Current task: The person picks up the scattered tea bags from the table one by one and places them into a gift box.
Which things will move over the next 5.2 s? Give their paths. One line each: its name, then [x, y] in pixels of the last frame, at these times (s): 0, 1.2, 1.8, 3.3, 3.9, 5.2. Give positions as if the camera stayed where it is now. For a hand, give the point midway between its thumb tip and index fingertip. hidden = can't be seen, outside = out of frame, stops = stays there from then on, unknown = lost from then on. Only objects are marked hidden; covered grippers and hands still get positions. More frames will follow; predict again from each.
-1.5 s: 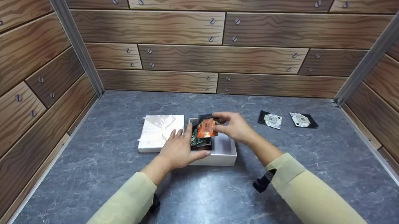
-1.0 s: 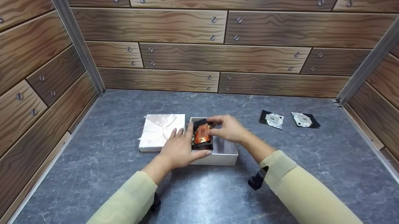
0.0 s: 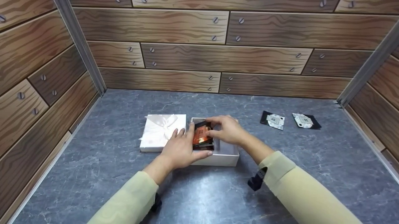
white and black tea bag: [306, 121] [306, 121] [307, 121] [305, 125] [305, 126] [281, 111]
right hand: [212, 129] [308, 117] [314, 122] [306, 128] [306, 130] [286, 118]

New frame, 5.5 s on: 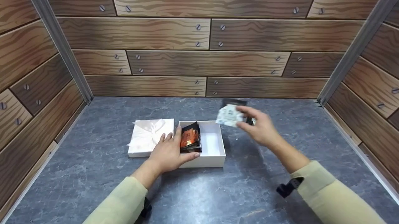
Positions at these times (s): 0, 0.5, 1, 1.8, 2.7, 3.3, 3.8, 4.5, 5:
white and black tea bag: [231, 113] [204, 123] [196, 129] [191, 132] stops
right hand: [242, 119] [215, 126] [206, 130] [201, 134] [200, 136] [203, 135] [239, 112] [275, 116] [269, 121]

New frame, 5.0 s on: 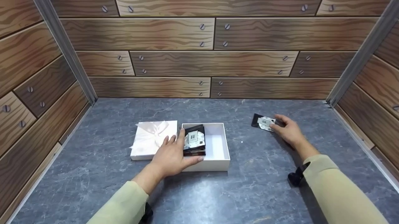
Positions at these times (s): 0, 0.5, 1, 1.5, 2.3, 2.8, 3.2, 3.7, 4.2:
white and black tea bag: [264, 123] [263, 123] [264, 126] [264, 134] [257, 128] [237, 129] [224, 128] [211, 130] [197, 134]
right hand: [275, 123] [272, 123] [271, 125] [274, 132] [268, 128] [249, 124] [235, 128] [221, 134] [208, 136]

